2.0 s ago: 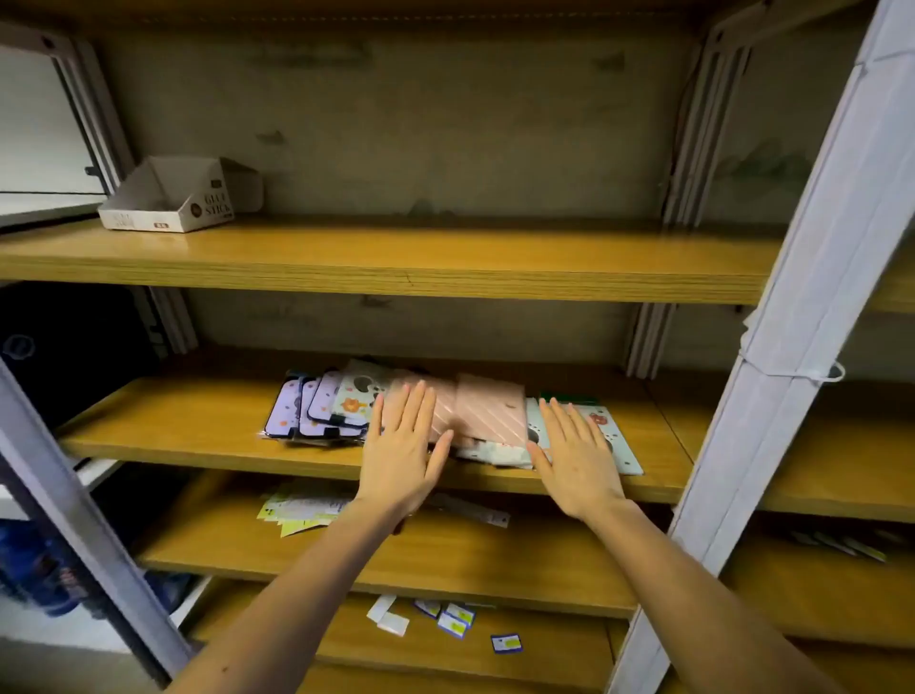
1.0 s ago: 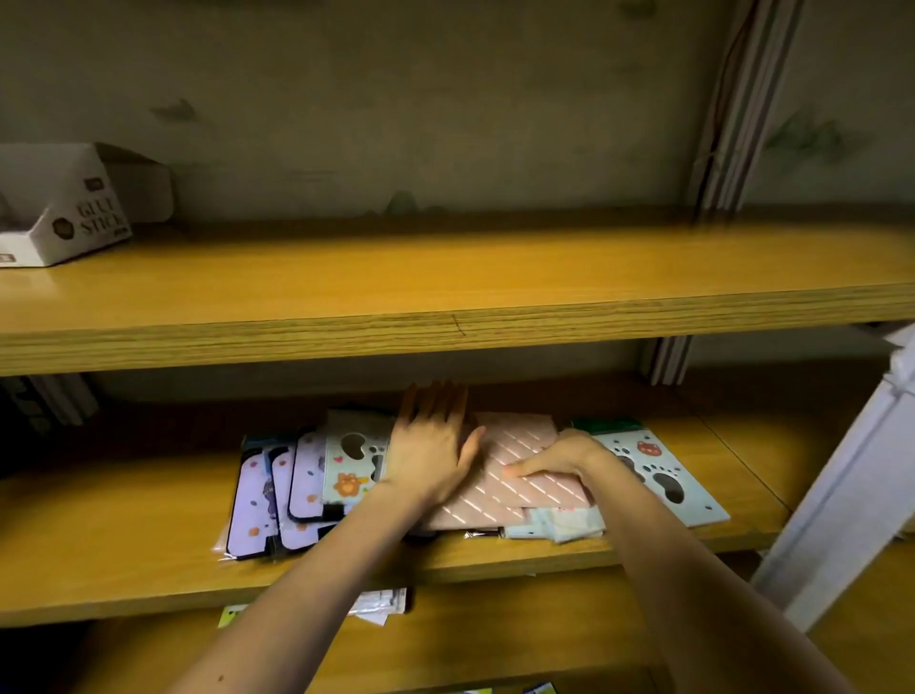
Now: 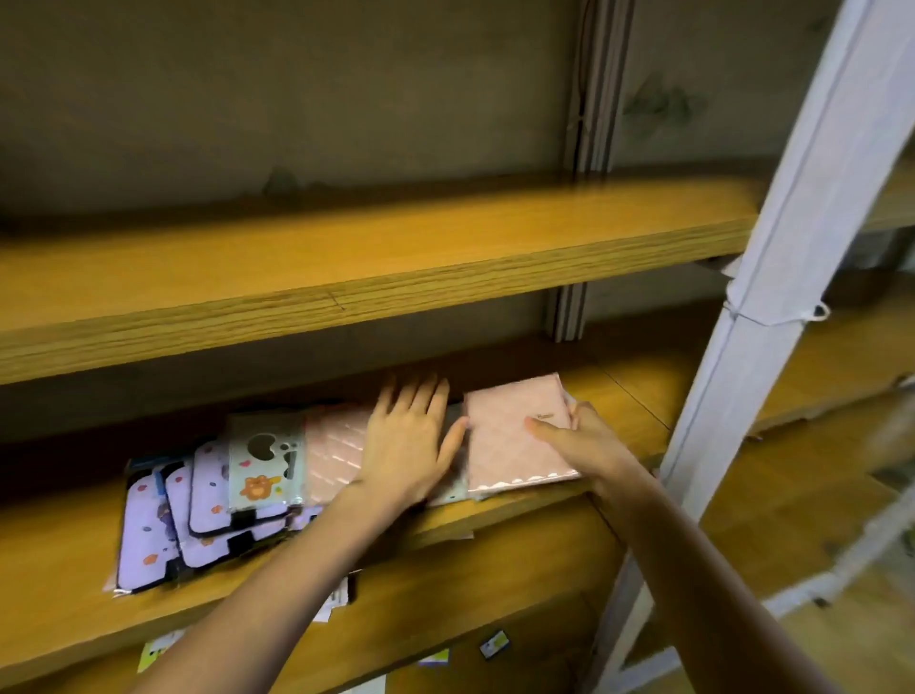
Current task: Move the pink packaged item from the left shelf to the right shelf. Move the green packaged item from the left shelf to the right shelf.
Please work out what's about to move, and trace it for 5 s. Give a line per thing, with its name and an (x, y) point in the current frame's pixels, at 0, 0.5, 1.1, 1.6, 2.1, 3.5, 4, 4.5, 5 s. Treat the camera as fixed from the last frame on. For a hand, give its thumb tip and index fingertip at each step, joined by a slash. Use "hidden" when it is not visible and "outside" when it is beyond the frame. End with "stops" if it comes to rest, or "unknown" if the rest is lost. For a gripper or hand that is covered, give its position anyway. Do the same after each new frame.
pink quilted packaged item: (518, 434) (725, 516) outside outside outside outside stops
left hand: (461, 416)/(436, 400) (685, 462)/(624, 440) outside outside outside outside/(874, 344) outside/(893, 489) (812, 553)/(738, 553) (573, 490)/(529, 500)
right hand: (526, 419)/(544, 416) (728, 484)/(738, 480) outside outside outside outside/(909, 298) outside/(894, 399) (823, 527)/(766, 509) (592, 466)/(558, 449)

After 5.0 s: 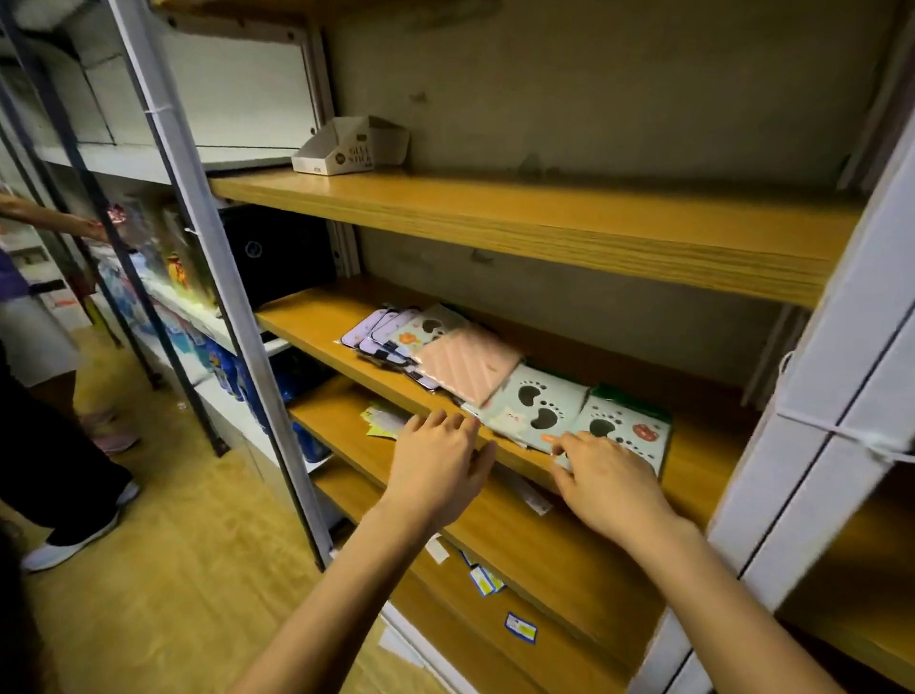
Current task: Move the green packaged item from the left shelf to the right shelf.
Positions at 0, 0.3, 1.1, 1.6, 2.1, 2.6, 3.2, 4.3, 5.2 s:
green footprint package with red bear: (622, 432) (622, 432) (617, 446) (587, 493) outside hidden hidden outside outside
left hand: (496, 436)/(478, 427) (529, 405)/(516, 396) (515, 377)/(523, 379) (532, 405)/(548, 402) (619, 544)/(649, 523) outside unknown
right hand: (545, 452)/(543, 428) (575, 425)/(587, 409) (568, 434)/(668, 451) (587, 475)/(613, 490) (642, 693)/outside unknown

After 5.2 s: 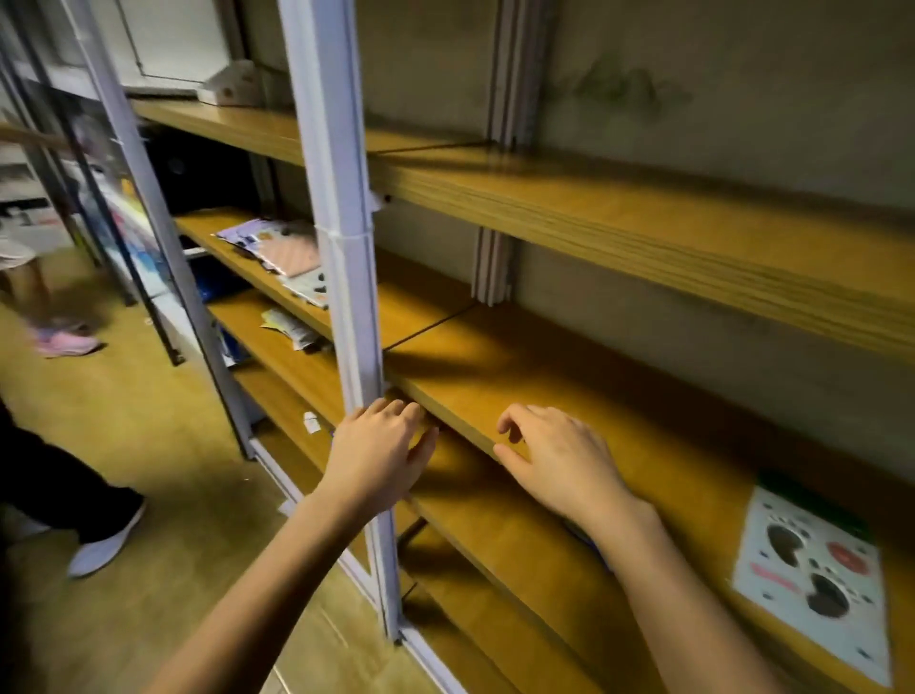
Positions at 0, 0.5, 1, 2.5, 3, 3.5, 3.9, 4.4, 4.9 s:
green footprint package with white bear: (310, 286) (310, 286) (310, 286) (326, 277) (293, 292) (252, 362) (268, 481) (439, 612) (651, 553)
left hand: (439, 429)/(418, 431) (221, 364)/(223, 359) (161, 315)/(168, 311) (293, 236)/(309, 237) (288, 262)/(309, 266) (271, 310)/(303, 313) (279, 412)/(326, 413) (435, 493)/(479, 490) (607, 461)/(629, 457)
right hand: (488, 433)/(489, 412) (256, 372)/(271, 357) (197, 317)/(212, 306) (320, 272)/(363, 283) (296, 288)/(306, 300) (250, 356)/(267, 370) (253, 478)/(285, 502) (430, 625)/(467, 659) (674, 550)/(717, 576)

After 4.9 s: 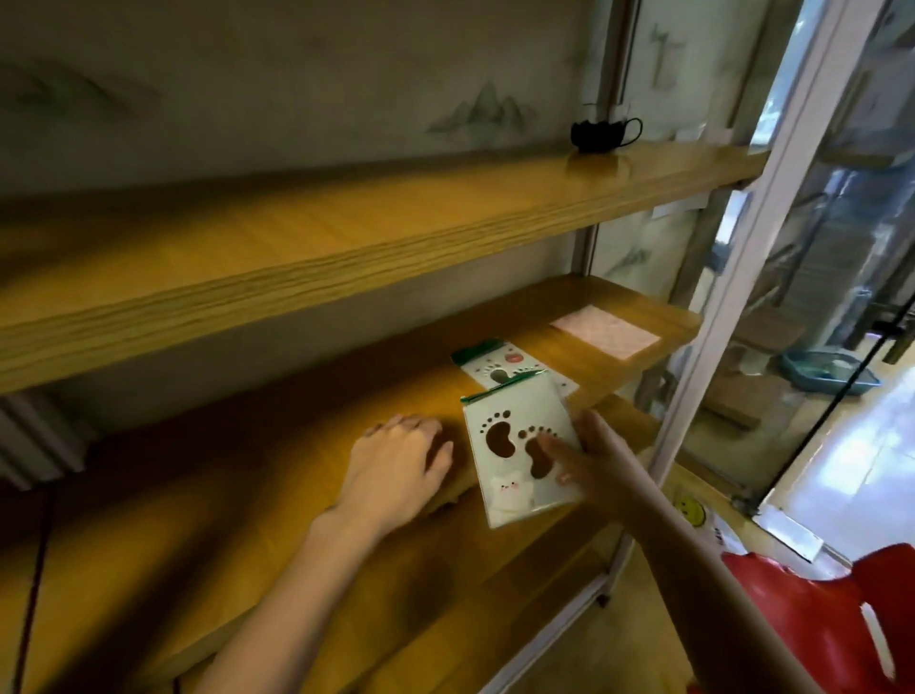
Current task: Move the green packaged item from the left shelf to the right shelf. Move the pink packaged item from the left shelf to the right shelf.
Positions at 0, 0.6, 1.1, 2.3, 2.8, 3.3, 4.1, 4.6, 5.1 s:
green footprint package with white bear: (525, 448) (457, 411) stops
left hand: (457, 435)/(448, 419) (417, 397)/(396, 393) (409, 431)/(378, 433) unknown
right hand: (538, 429)/(551, 416) (461, 391)/(480, 381) (444, 402)/(440, 397) unknown

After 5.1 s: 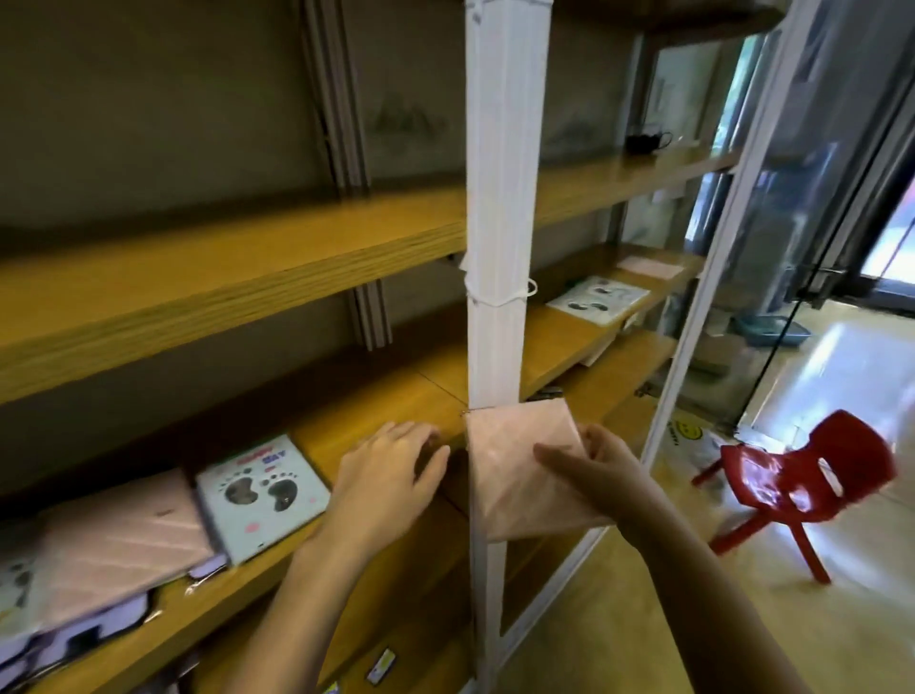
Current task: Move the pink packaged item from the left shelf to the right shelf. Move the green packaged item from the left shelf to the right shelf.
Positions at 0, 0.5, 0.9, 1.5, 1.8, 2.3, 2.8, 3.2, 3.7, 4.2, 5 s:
pink quilted packaged item: (533, 468) (718, 420) (771, 364) (728, 292) (685, 275) (631, 273) stops
left hand: (455, 432)/(451, 418) (663, 395)/(644, 380) (718, 336)/(699, 325) (687, 274)/(676, 271) (660, 265)/(647, 264) (628, 258)/(613, 262) (620, 264)/(599, 274) (628, 307)/(604, 322) (642, 419)/(625, 439) (553, 521)/(529, 544) (257, 518)/(225, 524)
right hand: (531, 440)/(553, 425) (723, 395)/(730, 385) (775, 344)/(786, 340) (729, 278)/(733, 273) (683, 264)/(681, 261) (628, 262)/(624, 262) (623, 252)/(606, 249) (629, 291)/(607, 291) (647, 393)/(614, 391) (563, 490)/(519, 489) (308, 494)/(289, 444)

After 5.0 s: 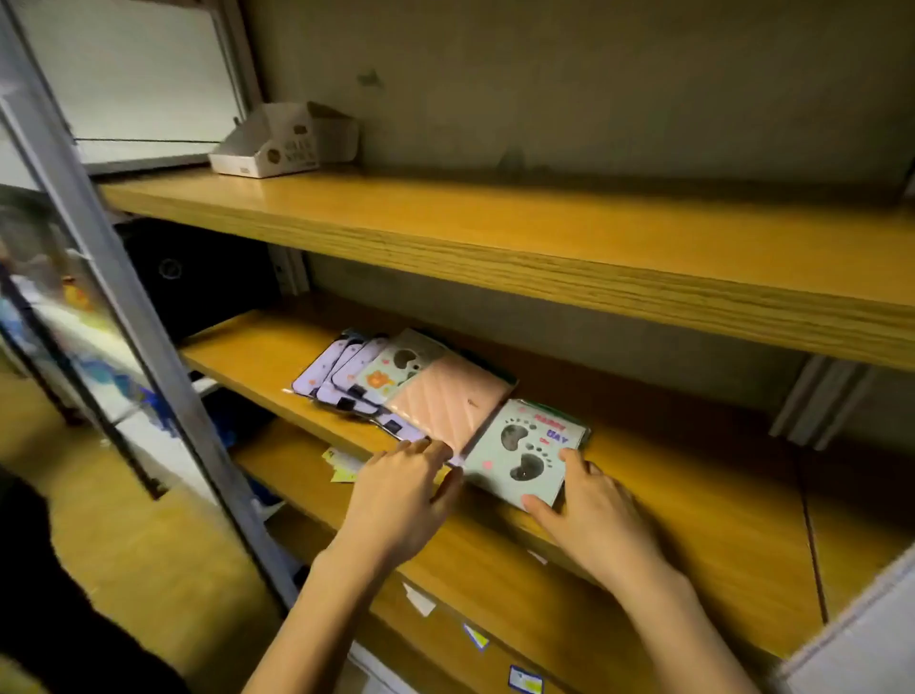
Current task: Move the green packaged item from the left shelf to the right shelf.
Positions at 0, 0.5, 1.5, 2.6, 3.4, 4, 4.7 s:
green Happy Day footprint package: (523, 452) (515, 447) outside hidden outside outside hidden
left hand: (468, 460)/(461, 442) (458, 404)/(468, 393) (650, 599)/(675, 559) unknown
right hand: (521, 487)/(559, 437) (460, 462)/(562, 434) outside unknown

